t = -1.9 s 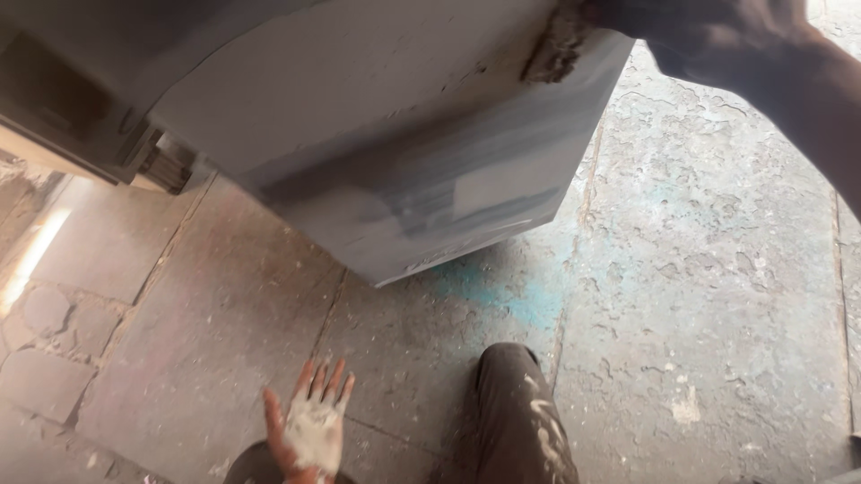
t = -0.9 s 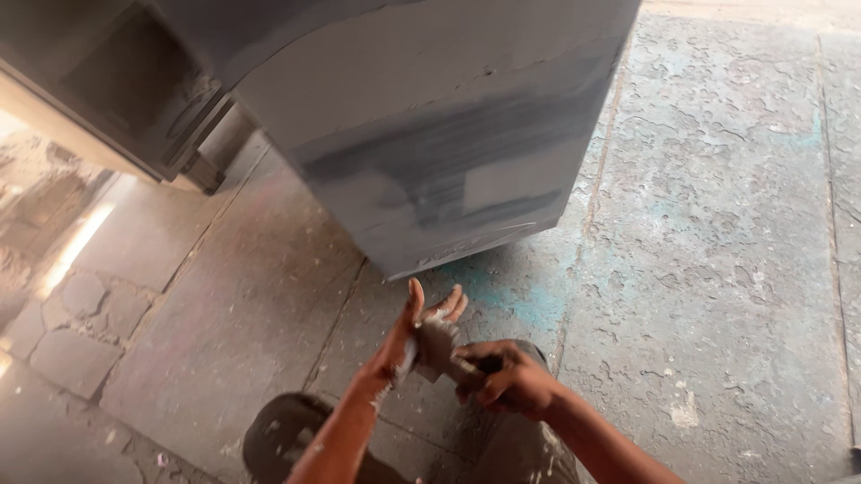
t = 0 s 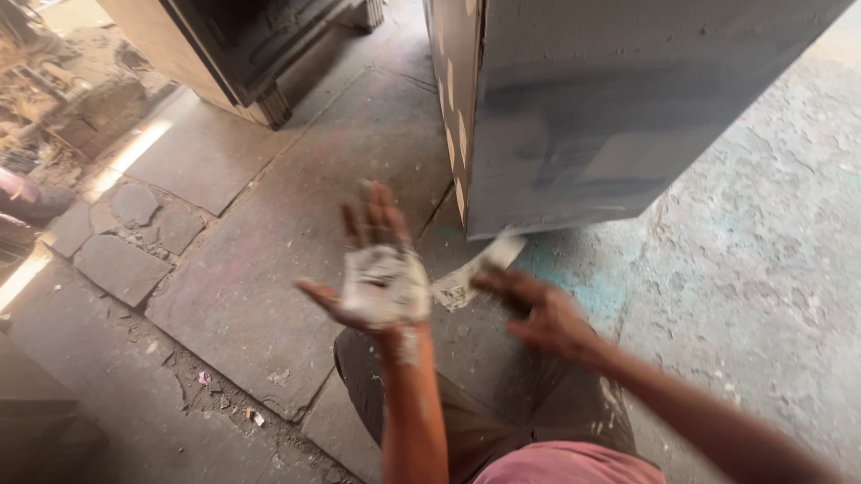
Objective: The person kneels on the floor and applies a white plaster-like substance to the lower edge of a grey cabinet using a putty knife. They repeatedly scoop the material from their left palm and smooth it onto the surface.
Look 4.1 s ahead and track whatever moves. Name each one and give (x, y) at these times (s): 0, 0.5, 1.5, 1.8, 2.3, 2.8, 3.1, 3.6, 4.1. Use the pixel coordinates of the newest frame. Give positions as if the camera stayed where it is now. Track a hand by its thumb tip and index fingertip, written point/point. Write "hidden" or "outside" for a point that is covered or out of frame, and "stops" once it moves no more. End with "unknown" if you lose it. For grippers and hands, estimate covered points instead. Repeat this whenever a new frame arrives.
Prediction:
wide metal putty knife: (482, 273) (479, 48) (693, 174) (535, 311) (521, 273) (499, 284) (481, 322) (511, 35) (725, 32)
left hand: (294, 282)/(342, 201) (293, 272)/(340, 202) (381, 256)/(421, 222) (516, 240)/(525, 244) (476, 267)/(453, 185) (403, 246)/(428, 203) (363, 232)/(413, 207) (373, 254)/(412, 232) (319, 297)/(356, 287)
right hand: (516, 312)/(481, 275) (528, 64)/(478, 34) (707, 225)/(705, 192) (575, 363)/(537, 326) (551, 352)/(517, 297) (530, 333)/(503, 285) (538, 339)/(493, 301) (562, 57)/(519, 33) (778, 50)/(749, 40)

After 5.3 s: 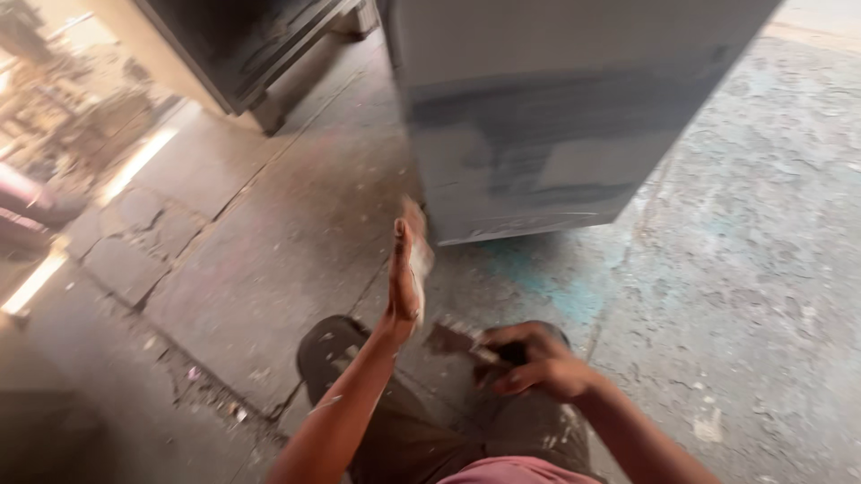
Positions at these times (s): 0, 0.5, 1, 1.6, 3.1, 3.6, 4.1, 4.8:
wide metal putty knife: (464, 343) (414, 293) (451, 86) (557, 63) (462, 279) (490, 163) (573, 103) (539, 290)
left hand: (405, 242)/(416, 213) (332, 282)/(337, 213) (253, 273)/(292, 214) (272, 264)/(312, 213) (415, 271)/(409, 198) (291, 263)/(337, 213) (312, 245)/(360, 208) (485, 258)/(478, 249)
right hand: (511, 380)/(475, 341) (437, 349)/(422, 300) (502, 128)/(452, 101) (597, 79)/(583, 56) (477, 342)/(461, 295) (517, 209)/(481, 183) (605, 135)/(586, 111) (566, 344)/(544, 312)

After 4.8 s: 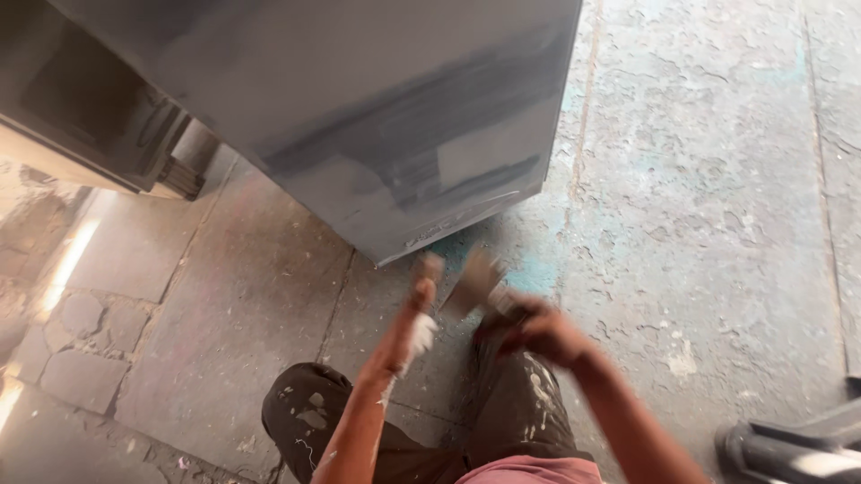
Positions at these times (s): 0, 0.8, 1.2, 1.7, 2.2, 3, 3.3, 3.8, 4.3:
wide metal putty knife: (479, 286) (408, 324) (455, 306) (544, 123) (549, 25) (535, 83) (530, 103) (455, 322) (440, 285)
left hand: (404, 286)/(410, 265) (330, 361)/(320, 268) (338, 298)/(387, 242) (322, 291)/(378, 255) (344, 311)/(386, 291) (342, 316)/(384, 290) (337, 317)/(381, 293) (412, 277)/(446, 259) (380, 308)/(367, 229)
right hand: (520, 332)/(492, 305) (440, 383)/(413, 336) (487, 363)/(466, 313) (574, 169)/(553, 127) (551, 73)/(548, 20) unknown

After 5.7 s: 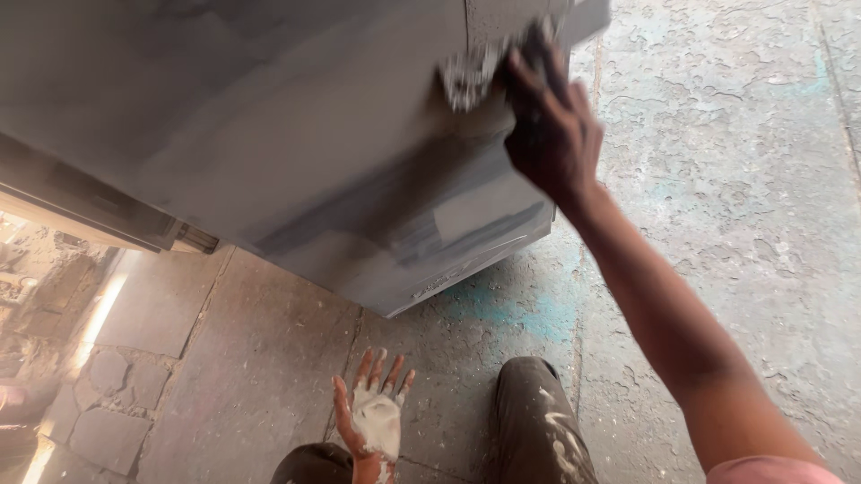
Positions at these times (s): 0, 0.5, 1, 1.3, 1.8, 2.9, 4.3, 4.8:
wide metal putty knife: (518, 56) (522, 158) (506, 170) (497, 177) (424, 408) (495, 163) (348, 367) (321, 369)
left hand: (333, 377)/(371, 352) (333, 377)/(370, 353) (325, 401)/(364, 365) (312, 414)/(352, 378) (373, 356)/(414, 337) (248, 395)/(307, 335) outside/(234, 447) outside/(192, 466)
right hand: (533, 102)/(513, 57) (530, 196)/(514, 154) (528, 67)/(513, 32) (506, 209)/(484, 181) (476, 450)/(433, 418) (517, 214)/(496, 169) (399, 370)/(353, 375) (217, 283)/(186, 231)

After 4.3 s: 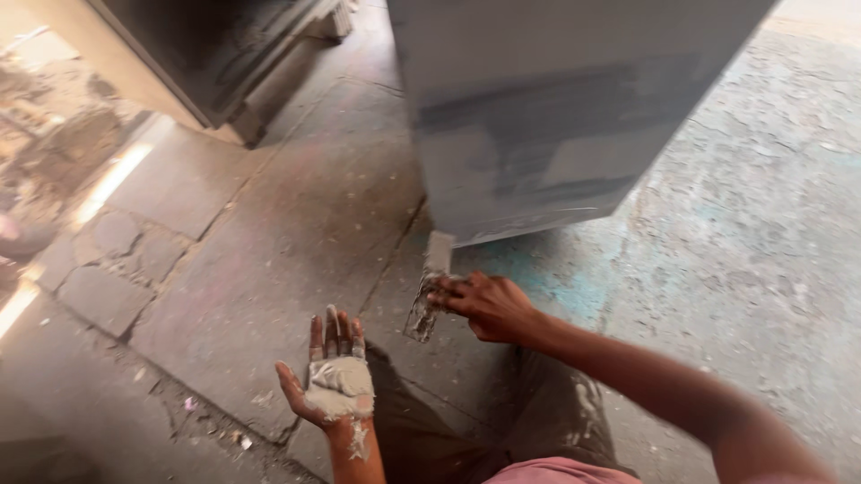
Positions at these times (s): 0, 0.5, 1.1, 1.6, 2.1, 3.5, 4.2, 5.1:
wide metal putty knife: (430, 286) (419, 276) (403, 259) (418, 143) (414, 252) (626, 237) (500, 249) (487, 237)
left hand: (275, 365)/(318, 318) (245, 372)/(289, 318) (166, 369)/(181, 292) (185, 366)/(209, 297) (296, 277)/(332, 218) (391, 246)/(405, 269) (383, 257)/(408, 266) (389, 230)/(413, 232)
right hand: (477, 304)/(434, 294) (416, 149)/(406, 90) (426, 306)/(408, 261) (446, 225)/(417, 203) (446, 320)/(419, 296) (615, 251)/(638, 230) (474, 259)/(512, 242) (509, 262)/(491, 247)

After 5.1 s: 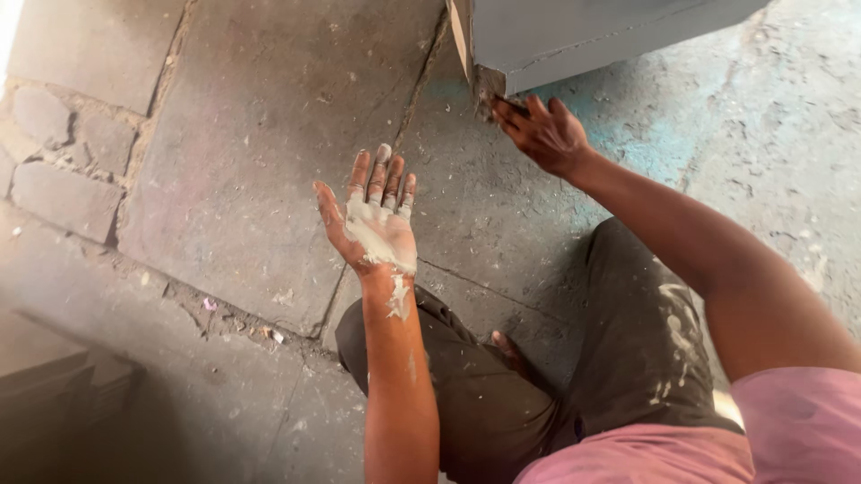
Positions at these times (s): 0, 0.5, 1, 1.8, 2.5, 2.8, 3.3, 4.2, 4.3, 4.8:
wide metal putty knife: (492, 94) (605, 96) (831, 56) (529, 290) outside (693, 95) (415, 143) (365, 326) (347, 324) (422, 310)
left hand: (317, 188)/(365, 154) (307, 222)/(357, 202) (369, 277)/(396, 261) (533, 311)/(519, 186) (317, 317)/(371, 237) (264, 340)/(275, 302) (169, 471)/(161, 434) (193, 358)/(186, 228) (227, 373)/(210, 237) (191, 289)/(289, 196)
right hand: (528, 133)/(499, 112) (644, 127)/(609, 107) outside/(859, 64) (553, 359)/(539, 295) (795, 46)/outside (669, 147)/(713, 77) (403, 188)/(414, 141) (418, 425)/(384, 323) (405, 441)/(377, 330) (455, 366)/(426, 309)

